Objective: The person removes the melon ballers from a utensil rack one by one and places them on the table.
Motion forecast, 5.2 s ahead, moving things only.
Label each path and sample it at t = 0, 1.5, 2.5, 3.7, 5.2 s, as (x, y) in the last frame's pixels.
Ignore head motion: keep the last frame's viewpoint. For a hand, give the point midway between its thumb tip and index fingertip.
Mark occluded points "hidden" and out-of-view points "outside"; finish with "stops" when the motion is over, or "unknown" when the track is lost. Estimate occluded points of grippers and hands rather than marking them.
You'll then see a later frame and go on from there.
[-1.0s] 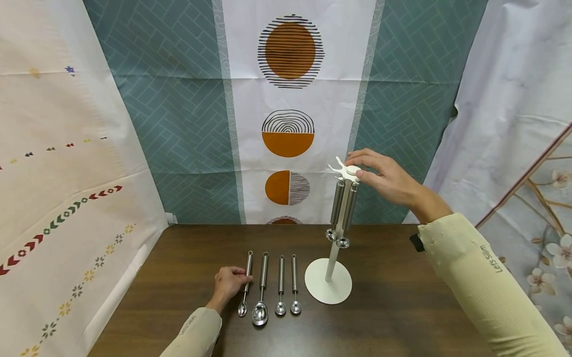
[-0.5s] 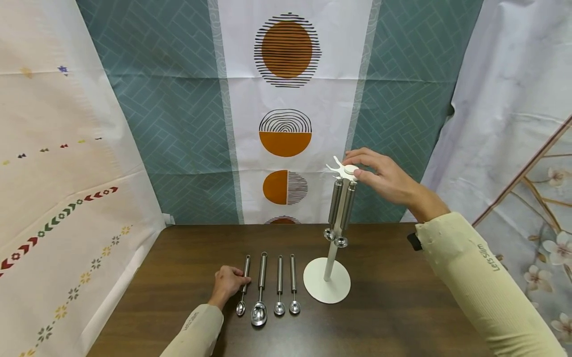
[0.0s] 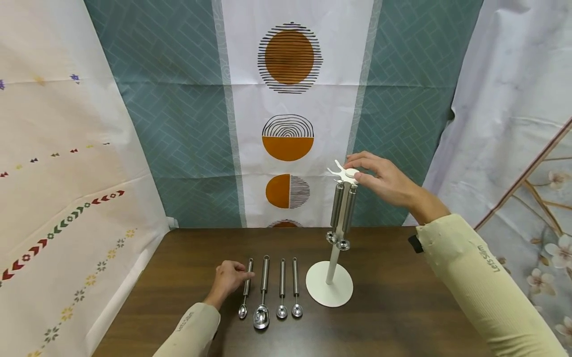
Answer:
steel melon baller: (336, 212) (336, 212) (324, 208) (271, 221) (243, 253)
left hand: (246, 275) (320, 220) (321, 208) (269, 220) (240, 251)

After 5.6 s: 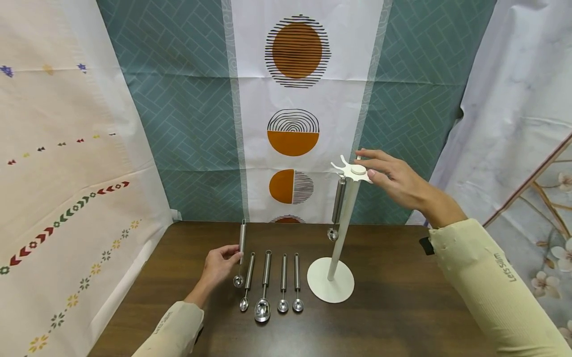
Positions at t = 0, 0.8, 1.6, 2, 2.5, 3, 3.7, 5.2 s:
steel melon baller: (240, 255) (236, 269) (234, 279) stops
left hand: (238, 252) (232, 265) (231, 275) (230, 279) (238, 267) (271, 253) (298, 244) (334, 220)

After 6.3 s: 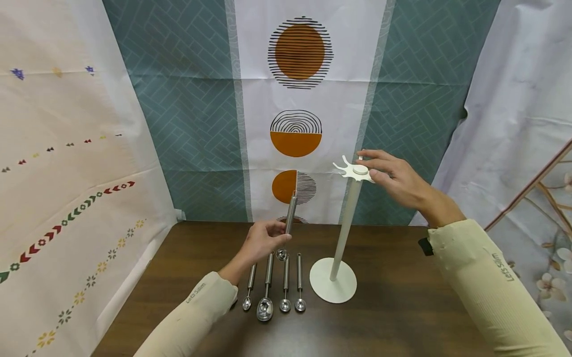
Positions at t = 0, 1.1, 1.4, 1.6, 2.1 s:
steel melon baller: (289, 226) (244, 247) (235, 255) (230, 260) (222, 271)
left hand: (287, 234) (243, 252) (233, 260) (227, 265) (219, 276)

